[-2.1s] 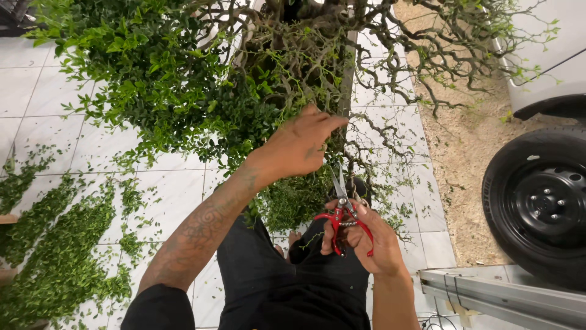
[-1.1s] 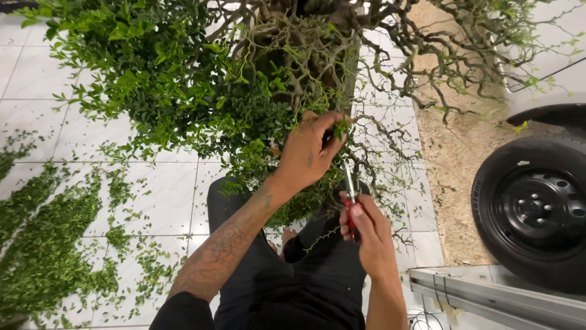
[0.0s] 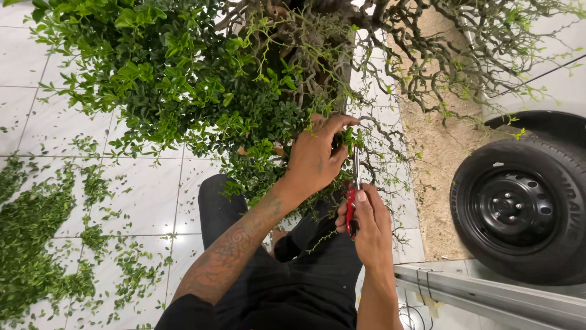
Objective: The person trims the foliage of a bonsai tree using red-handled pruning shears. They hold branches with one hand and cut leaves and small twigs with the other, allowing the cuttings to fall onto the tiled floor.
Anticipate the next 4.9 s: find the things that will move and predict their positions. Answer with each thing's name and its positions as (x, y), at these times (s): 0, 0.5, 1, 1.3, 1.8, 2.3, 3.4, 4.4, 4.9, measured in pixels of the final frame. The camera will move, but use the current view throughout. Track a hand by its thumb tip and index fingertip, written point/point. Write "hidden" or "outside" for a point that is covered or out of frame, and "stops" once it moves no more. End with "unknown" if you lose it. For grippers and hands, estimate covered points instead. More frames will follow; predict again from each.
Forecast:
red-handled pruning shears: (354, 192) (355, 191) (369, 192) (370, 185) (375, 187) (373, 183) (373, 202) (370, 205) (366, 195)
left hand: (341, 147)/(354, 122) (344, 144)/(355, 121) (346, 149)/(349, 113) (344, 146)/(352, 110) (343, 145)/(349, 109) (343, 145)/(350, 111) (340, 147)/(353, 141) (347, 154)/(342, 144) (344, 153)/(345, 148)
right hand: (361, 191)/(346, 190) (363, 191)/(346, 189) (372, 198)/(359, 195) (376, 188)/(367, 183) (380, 192)/(369, 189) (376, 186)/(369, 184) (381, 216)/(368, 211) (372, 215)/(366, 201) (367, 207)/(367, 188)

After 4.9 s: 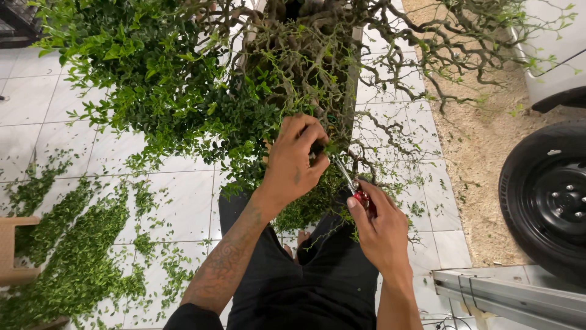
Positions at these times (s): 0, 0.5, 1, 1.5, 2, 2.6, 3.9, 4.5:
red-handled pruning shears: (355, 189) (356, 183) (353, 177) (353, 177) (350, 175) (353, 177) (351, 177) (358, 180)
right hand: (353, 200)/(359, 182) (349, 196)/(360, 175) (344, 185)/(359, 166) (346, 186)/(356, 168) (343, 186)/(354, 168) (347, 187)/(358, 168) (345, 189)/(353, 169) (355, 189)/(361, 171)

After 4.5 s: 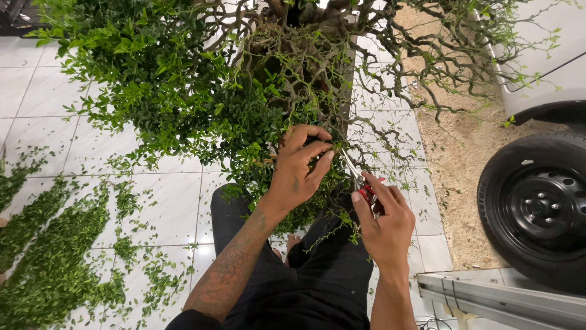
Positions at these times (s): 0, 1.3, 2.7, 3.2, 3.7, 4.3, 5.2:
red-handled pruning shears: (362, 183) (359, 183) (357, 187) (353, 176) (353, 175) (353, 169) (349, 185)
left hand: (331, 152)/(335, 156) (334, 155)/(335, 150) (319, 154)/(323, 151) (314, 155)/(318, 156) (319, 158)/(323, 157) (321, 155)/(326, 154) (316, 156)/(319, 147)
right hand: (359, 192)/(365, 175) (354, 195)/(363, 176) (355, 197)/(361, 179) (348, 184)/(356, 169) (356, 178)/(355, 177) (357, 171)/(353, 170) (345, 199)/(349, 179)

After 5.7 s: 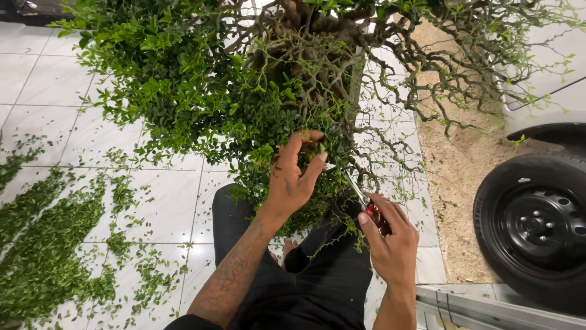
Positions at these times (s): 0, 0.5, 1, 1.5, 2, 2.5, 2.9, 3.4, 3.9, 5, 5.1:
red-handled pruning shears: (366, 204) (370, 205) (341, 276) (292, 269) (337, 283) (360, 293) (375, 257) (368, 176) (361, 167) (361, 164) (370, 165)
left hand: (321, 160)/(320, 136) (320, 156)/(320, 138) (262, 249)/(263, 238) (283, 251)/(282, 246) (311, 318)/(307, 310) (343, 181)/(344, 152) (330, 174)/(335, 161) (321, 165)/(322, 148) (320, 161)/(326, 153) (327, 166)/(327, 154) (327, 166)/(326, 152)
right hand: (363, 215)/(367, 196) (366, 218)/(371, 193) (340, 295)/(340, 265) (288, 281)/(293, 259) (331, 291)/(335, 264) (352, 302)/(358, 275) (369, 271)/(381, 243) (358, 187)/(378, 170) (354, 179)/(372, 161) (356, 170)/(371, 153) (361, 171)/(382, 153)

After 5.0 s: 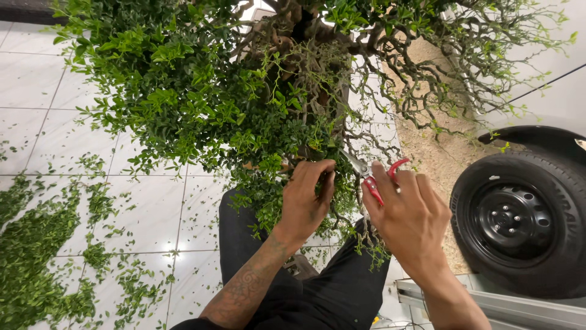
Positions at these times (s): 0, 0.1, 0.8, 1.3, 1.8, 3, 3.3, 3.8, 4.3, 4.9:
red-handled pruning shears: (367, 174) (376, 175) (362, 177) (358, 177) (363, 175) (362, 169) (366, 167) (371, 173) (363, 163) (387, 183)
left hand: (333, 176)/(333, 164) (333, 176)/(332, 162) (323, 170)/(324, 150) (320, 172)/(324, 154) (328, 178)/(335, 157) (324, 180)/(343, 167) (325, 179)/(343, 165) (330, 178)/(340, 146) (330, 178)/(345, 158) (330, 170)/(332, 149)
right hand: (362, 180)/(377, 164) (368, 181)/(387, 164) (353, 188)/(368, 178) (349, 185)/(362, 175) (355, 184)/(368, 174) (354, 178)/(368, 166) (358, 175)/(373, 164) (361, 182)/(382, 170) (358, 171)/(370, 161) (378, 193)/(397, 181)

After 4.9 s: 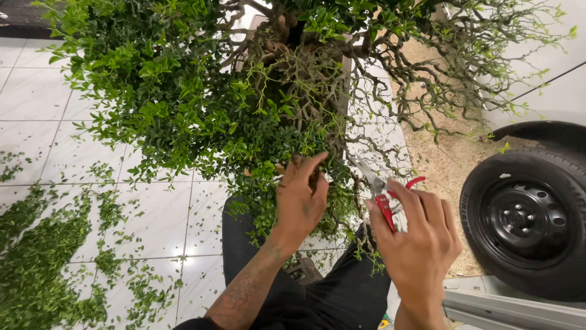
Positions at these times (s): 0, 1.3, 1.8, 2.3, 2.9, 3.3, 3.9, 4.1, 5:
red-handled pruning shears: (380, 188) (354, 180) (358, 184) (351, 182) (350, 189) (349, 193) (349, 188) (353, 194) (348, 198)
left hand: (324, 175)/(326, 154) (322, 170)/(322, 154) (313, 158)/(322, 149) (313, 159)/(321, 148) (312, 159)/(321, 149) (312, 161)/(318, 147) (312, 166)/(317, 150) (309, 163)/(316, 148) (302, 168)/(307, 156)
right hand: (371, 198)/(390, 185) (350, 187)/(362, 180) (352, 198)/(367, 183) (345, 192)/(358, 179) (343, 199)/(354, 186) (342, 205)/(356, 191) (343, 201)/(357, 186) (346, 208)/(360, 191) (341, 211)/(353, 195)

